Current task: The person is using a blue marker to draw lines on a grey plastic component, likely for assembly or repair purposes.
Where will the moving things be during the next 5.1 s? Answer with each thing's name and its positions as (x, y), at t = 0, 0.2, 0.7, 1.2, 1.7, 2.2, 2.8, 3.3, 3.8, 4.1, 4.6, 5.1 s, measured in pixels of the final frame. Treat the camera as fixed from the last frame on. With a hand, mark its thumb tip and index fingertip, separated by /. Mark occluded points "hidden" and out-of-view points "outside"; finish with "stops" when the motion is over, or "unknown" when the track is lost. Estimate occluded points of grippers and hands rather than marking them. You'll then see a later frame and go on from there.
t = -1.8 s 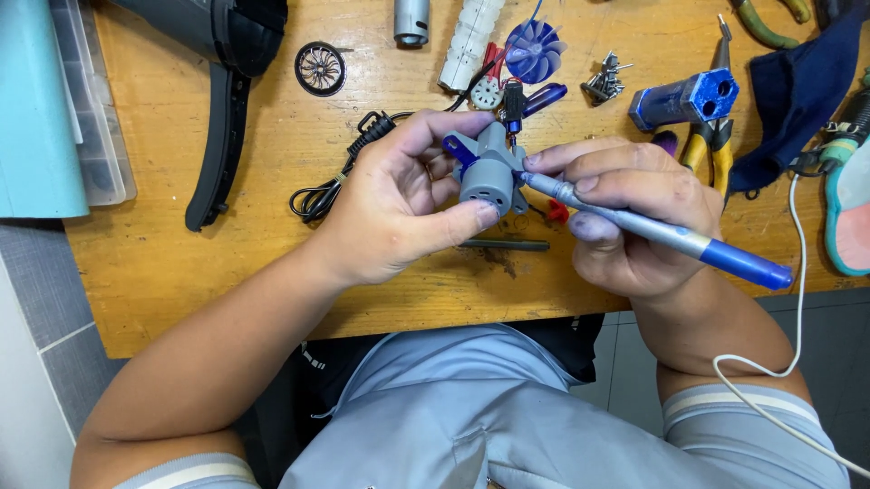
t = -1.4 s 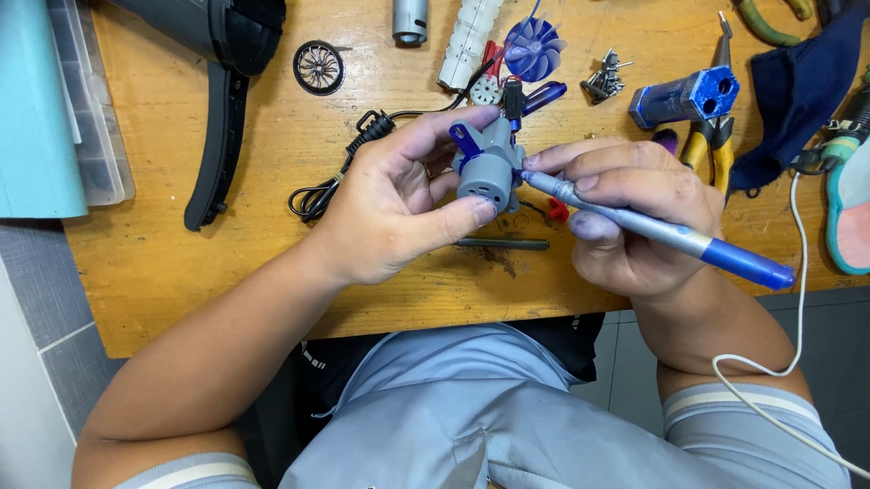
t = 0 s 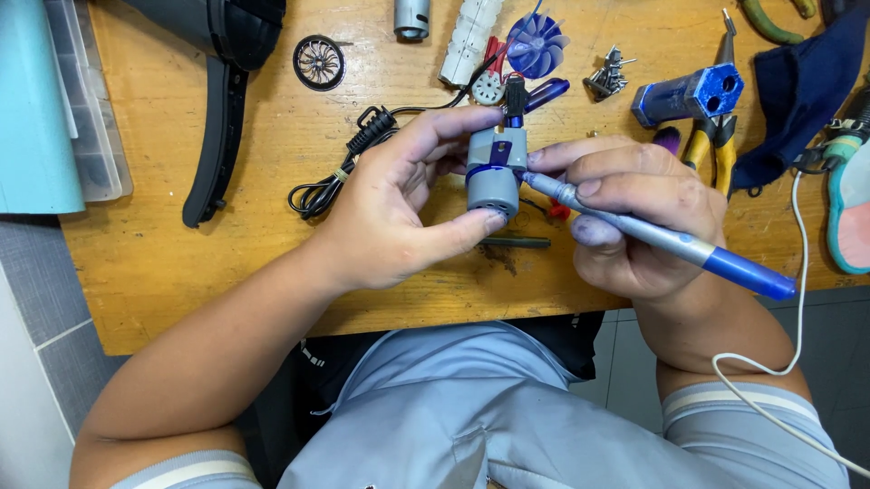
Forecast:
grey plastic motor housing: (495, 170) (495, 170) (494, 168) (494, 169) (495, 172) (494, 168) (489, 157) (482, 157) (494, 172) stops
blue and silver marker: (658, 232) (658, 229) (660, 230) (657, 235) (648, 240) (647, 234) (642, 213) (687, 206) (664, 215) (641, 224) stops
left hand: (498, 222)/(497, 116) (496, 220)/(498, 112) (495, 216)/(496, 101) (492, 219)/(485, 118) (495, 222)/(489, 120) (493, 219)/(486, 120) (490, 206)/(478, 113) (480, 196)/(464, 111) (494, 217)/(488, 130) stops
right hand: (583, 228)/(585, 195) (585, 223)/(586, 190) (588, 223)/(588, 189) (586, 229)/(582, 196) (575, 231)/(579, 199) (576, 225)/(574, 192) (582, 214)/(566, 188) (631, 197)/(618, 164) (605, 214)/(588, 181) (576, 220)/(567, 184) (586, 217)/(576, 187) (582, 217)/(573, 187)

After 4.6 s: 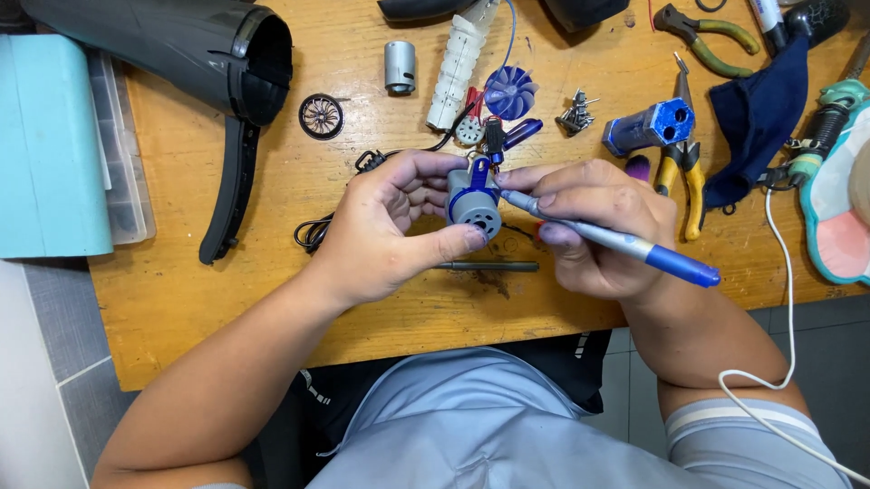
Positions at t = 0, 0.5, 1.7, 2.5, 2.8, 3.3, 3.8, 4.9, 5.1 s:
grey plastic motor housing: (474, 200) (474, 200) (473, 198) (473, 199) (471, 202) (471, 203) (473, 204) (473, 199) (462, 185)
blue and silver marker: (608, 238) (605, 239) (613, 236) (622, 229) (618, 231) (620, 231) (616, 231) (629, 225) (628, 223)
left hand: (477, 240)/(466, 165) (478, 241)/(465, 162) (475, 240)/(463, 163) (476, 236)/(467, 166) (472, 235)/(463, 164) (472, 236)/(464, 167) (475, 239)/(466, 167) (475, 235)/(465, 163) (459, 217)/(453, 152)
right hand: (553, 233)/(544, 208) (550, 233)/(541, 208) (559, 234)/(548, 208) (565, 230)/(550, 209) (561, 233)/(546, 211) (562, 233)/(549, 211) (557, 233)/(548, 209) (577, 225)/(558, 204) (586, 223)/(567, 198)

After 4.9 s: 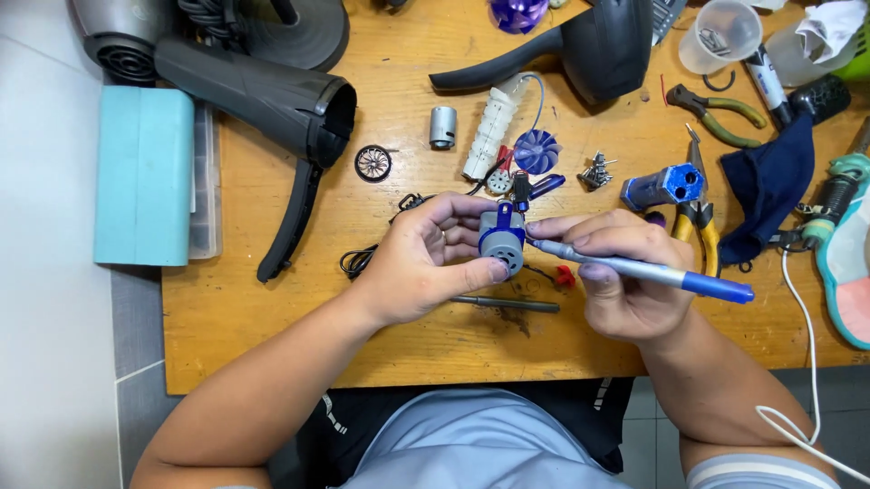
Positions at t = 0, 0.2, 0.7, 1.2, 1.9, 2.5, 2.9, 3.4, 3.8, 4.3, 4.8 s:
grey plastic motor housing: (502, 240) (492, 229) (492, 232) (491, 232) (492, 234) (492, 233) (491, 231) stops
blue and silver marker: (639, 269) (638, 267) (624, 273) (620, 275) (622, 272) (625, 276) (616, 277) (615, 276) (618, 277) (611, 281) (605, 283)
left hand: (502, 271)/(496, 210) (489, 255)/(486, 200) (489, 255)/(485, 207) (491, 256)/(485, 208) (487, 258)/(483, 209) (487, 257)/(482, 207) (488, 254)/(483, 207) stops
right hand: (593, 267)/(577, 248) (600, 265)/(585, 244) (575, 272)/(565, 249) (566, 277)/(559, 259) (571, 275)/(563, 255) (576, 276)/(562, 258) (566, 281)/(555, 261) (568, 278)/(556, 257) (569, 282)/(558, 259) (562, 283)/(551, 263) (557, 285)/(547, 263)

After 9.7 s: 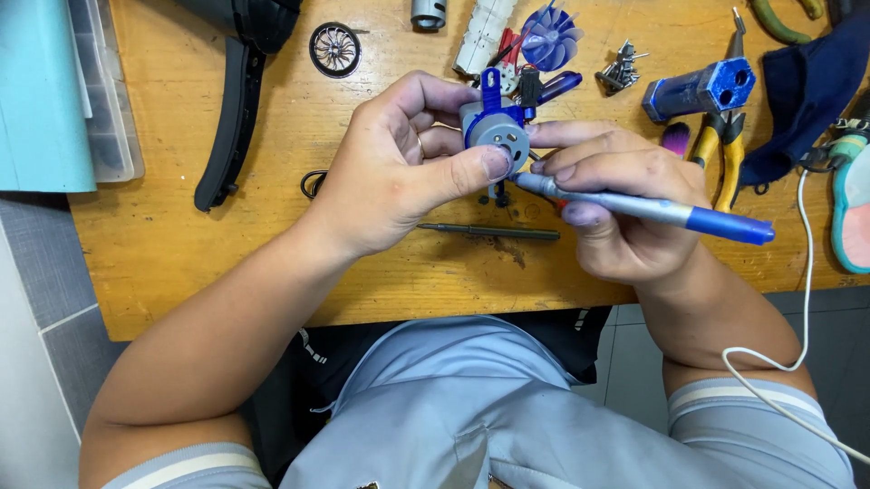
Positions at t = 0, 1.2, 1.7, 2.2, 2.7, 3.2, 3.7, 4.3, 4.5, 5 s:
blue and silver marker: (642, 208) (628, 214) (622, 213) (619, 218) (624, 214) (620, 214) (634, 212) (644, 202) (665, 188) (674, 173)
right hand: (579, 209)/(562, 182) (560, 217)/(550, 187) (559, 220)/(542, 193) (557, 219)/(542, 193) (558, 220)/(547, 196) (559, 220)/(545, 196) (570, 217)/(555, 195) (584, 211)/(560, 189) (601, 191)/(577, 177) (629, 171)/(612, 128)

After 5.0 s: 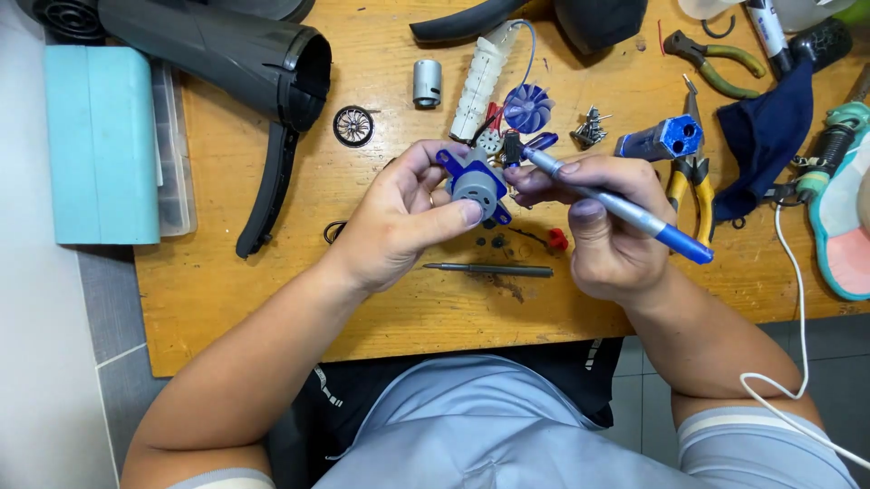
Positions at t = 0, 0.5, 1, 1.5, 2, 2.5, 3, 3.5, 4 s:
grey plastic motor housing: (474, 186) (469, 178) (468, 175) (475, 185) (476, 192) (477, 191) (480, 194) (484, 198) (485, 201)
blue and silver marker: (617, 205) (644, 211) (649, 214) (615, 225) (609, 232) (612, 235) (622, 226) (627, 236) (626, 239)
left hand: (473, 212)/(469, 157) (470, 207)/(469, 147) (460, 193)/(472, 145) (476, 214)/(462, 161) (482, 223)/(478, 155) (483, 219)/(477, 156) (482, 222)/(477, 160) (487, 232)/(474, 171) (488, 234)/(471, 175)
right hand: (581, 205)/(566, 173) (614, 207)/(591, 173) (601, 204)/(598, 184) (567, 220)/(564, 196) (560, 232)/(554, 204) (562, 232)/(560, 205) (571, 223)/(563, 199) (574, 233)/(570, 208) (570, 239)/(562, 214)

